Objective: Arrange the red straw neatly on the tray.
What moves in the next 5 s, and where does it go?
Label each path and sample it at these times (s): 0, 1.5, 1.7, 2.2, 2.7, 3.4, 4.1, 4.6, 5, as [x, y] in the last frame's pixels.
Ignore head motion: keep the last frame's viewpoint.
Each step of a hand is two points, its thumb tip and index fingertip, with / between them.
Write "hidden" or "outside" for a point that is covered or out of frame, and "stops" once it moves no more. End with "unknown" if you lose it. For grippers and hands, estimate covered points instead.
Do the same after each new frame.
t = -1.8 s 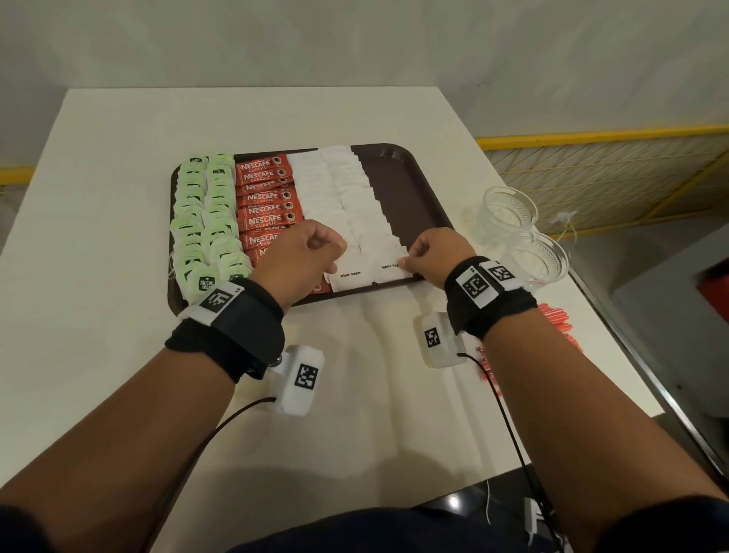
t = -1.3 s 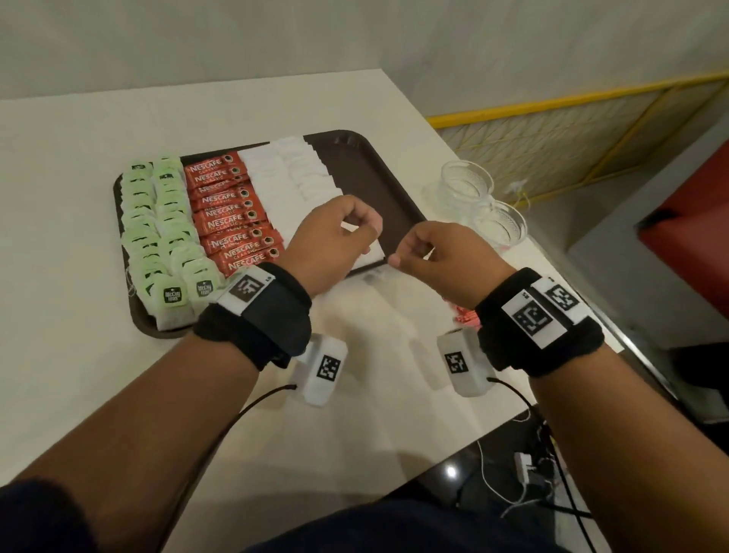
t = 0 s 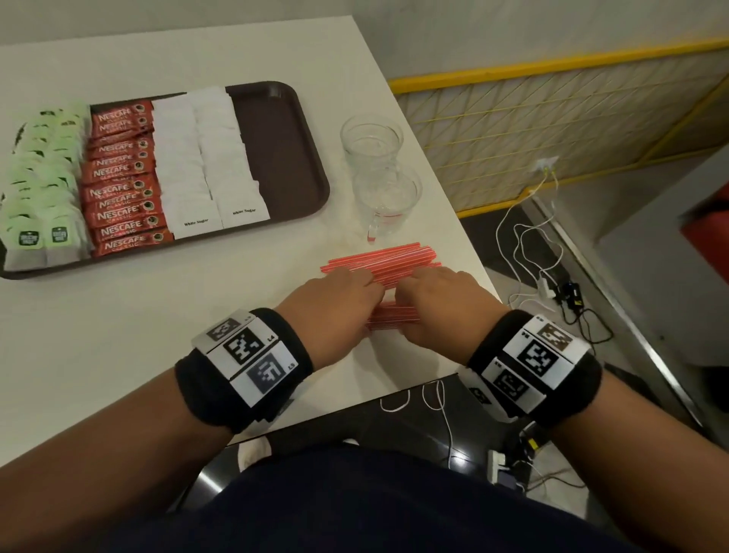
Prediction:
bundle of red straws: [391, 312] [388, 322] [389, 325] [340, 266] [189, 244] [173, 242] [179, 208] [184, 178] [157, 166]
left hand: [372, 324]/[378, 304] [358, 326]/[363, 328] [365, 330]/[363, 329] [341, 303]/[340, 303] [234, 274]/[223, 287] [226, 251]/[214, 272] [214, 260]/[218, 253] [221, 227]/[198, 226] [123, 136]/[185, 208]
right hand: [398, 320]/[401, 303] [385, 332]/[385, 318] [386, 334]/[389, 324] [339, 258]/[347, 238] [141, 254]/[175, 257] [125, 239]/[127, 186] [125, 246]/[123, 190] [109, 161]/[152, 178] [160, 73]/[197, 130]

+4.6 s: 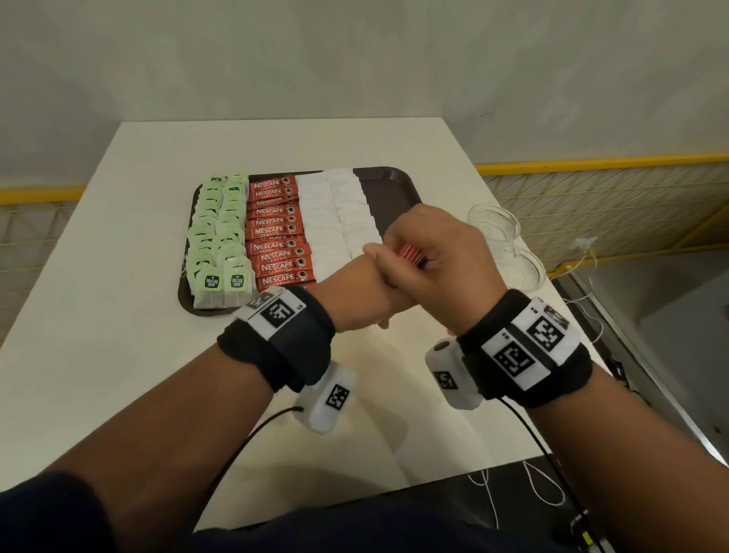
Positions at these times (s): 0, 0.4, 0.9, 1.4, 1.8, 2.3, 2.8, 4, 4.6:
bundle of red straws: [408, 258] [414, 252] [376, 265] [381, 235] [403, 200] [412, 235] [406, 251] stops
left hand: [413, 294]/[400, 293] [414, 234]/[421, 283] [372, 254]/[374, 279] [353, 234]/[374, 242] [347, 231]/[351, 250] [326, 281]/[341, 286] [329, 283]/[341, 286] [493, 342]/[484, 313] [492, 341]/[489, 331]
right hand: [374, 244]/[394, 257] [427, 189]/[446, 229] [376, 210]/[397, 251] [339, 221]/[361, 238] [387, 187]/[399, 195] [400, 233]/[414, 229] [387, 239]/[413, 232] [537, 345]/[542, 334] [516, 350]/[514, 334]

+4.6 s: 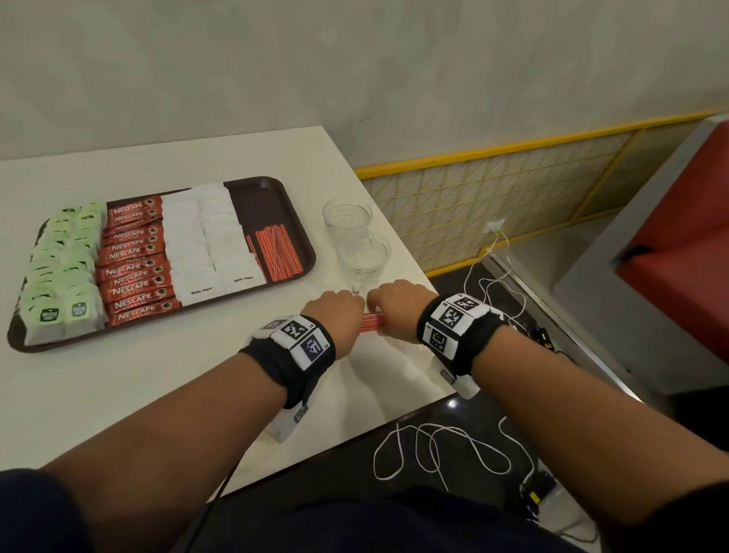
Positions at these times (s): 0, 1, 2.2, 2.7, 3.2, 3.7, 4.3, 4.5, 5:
bundle of red straws: [371, 322] [368, 326] [233, 226] [188, 233] [182, 229] [183, 246] [213, 239] [198, 236] [169, 202]
left hand: [354, 323]/[354, 315] [355, 329]/[355, 322] [232, 266]/[235, 286] [133, 219]/[212, 237] [198, 269]/[183, 279] [202, 269]/[190, 282] [208, 268]/[187, 279] [209, 260]/[184, 273] [189, 224]/[174, 244]
right hand: [377, 327]/[376, 313] [371, 332]/[374, 324] [202, 166]/[224, 212] [119, 197]/[140, 225] [138, 195]/[138, 220] [161, 169]/[161, 180] [202, 128]/[179, 152] [189, 148]/[171, 169] [151, 152]/[178, 167]

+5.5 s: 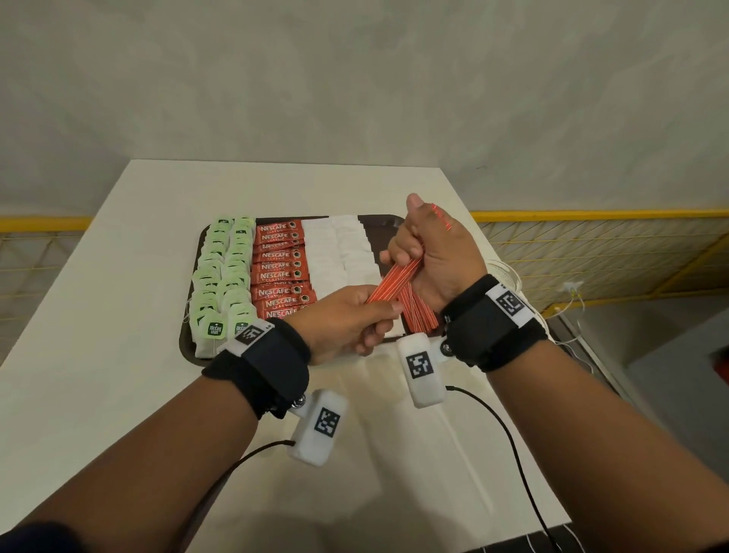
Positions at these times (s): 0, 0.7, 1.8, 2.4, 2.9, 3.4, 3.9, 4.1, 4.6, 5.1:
bundle of red straws: [404, 268] [393, 205] [384, 243] [385, 246] [289, 245] stops
brown tray with sachets: [312, 282] [312, 282] [312, 282] [312, 282] [312, 282] [316, 280] [304, 282] [291, 284] [219, 282] [201, 279]
left hand: [404, 307]/[389, 313] [358, 258]/[345, 255] [333, 267]/[330, 261] [331, 272]/[330, 265] [269, 275]/[259, 267] [254, 353]/[217, 326] [153, 339]/[159, 328] [135, 342]/[143, 330] [40, 344]/[50, 332] [7, 339]/[23, 329]
right hand: [406, 198]/[415, 237] [377, 204]/[387, 214] [368, 238]/[388, 234] [384, 247]/[398, 236] [396, 253]/[415, 249] [422, 305]/[439, 295] [439, 303]/[440, 306] [425, 303]/[425, 306] [356, 293]/[361, 297] [328, 292]/[339, 290]

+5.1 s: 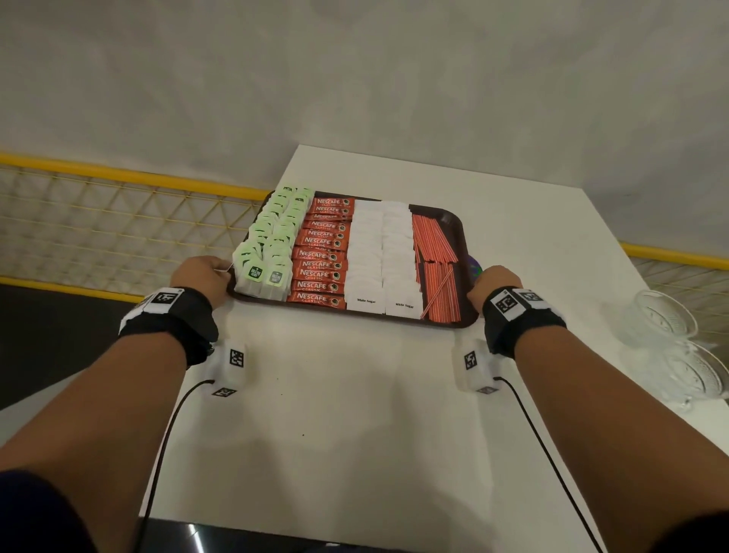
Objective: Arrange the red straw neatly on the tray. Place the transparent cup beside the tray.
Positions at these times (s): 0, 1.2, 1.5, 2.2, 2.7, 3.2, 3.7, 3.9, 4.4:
transparent glass cup: [657, 319] [657, 319] [657, 319] [657, 319] [657, 319] [638, 312] [578, 282] [549, 270] [502, 258]
transparent glass cup: [687, 372] [687, 372] [687, 372] [687, 372] [687, 372] [679, 366] [656, 351] [650, 352] [588, 302]
left hand: [222, 274]/[228, 269] [223, 271]/[229, 267] [281, 231]/[269, 222] [638, 281]/[626, 261] [634, 336]/[647, 279] [631, 337]/[622, 279] [585, 309]/[554, 258] [555, 294]/[522, 244] [509, 281]/[484, 236]
right hand: [474, 290]/[483, 291] [446, 283]/[458, 280] [455, 273]/[462, 282] [699, 287]/[711, 308] outside/[713, 357] [708, 385]/[683, 355] [650, 380]/[666, 327] [653, 385]/[671, 374] [604, 324]/[607, 328]

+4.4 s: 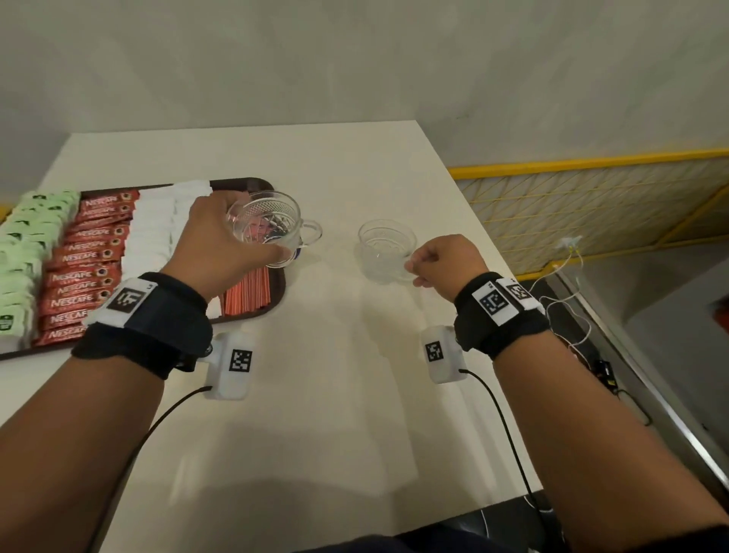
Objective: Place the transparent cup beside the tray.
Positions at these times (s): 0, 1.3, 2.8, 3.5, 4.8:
transparent glass cup: [268, 227] [218, 231] [302, 247] stops
transparent glass cup: [386, 247] [288, 191] stops
left hand: [285, 250]/[251, 205] [238, 256]/[201, 203] [292, 274]/[276, 212] [289, 247]/[268, 217] [240, 137]/[253, 160]
right hand: [408, 265]/[414, 269] [293, 187]/[312, 196] [332, 257]/[333, 266] [345, 246]/[338, 239] [348, 142]/[341, 168]

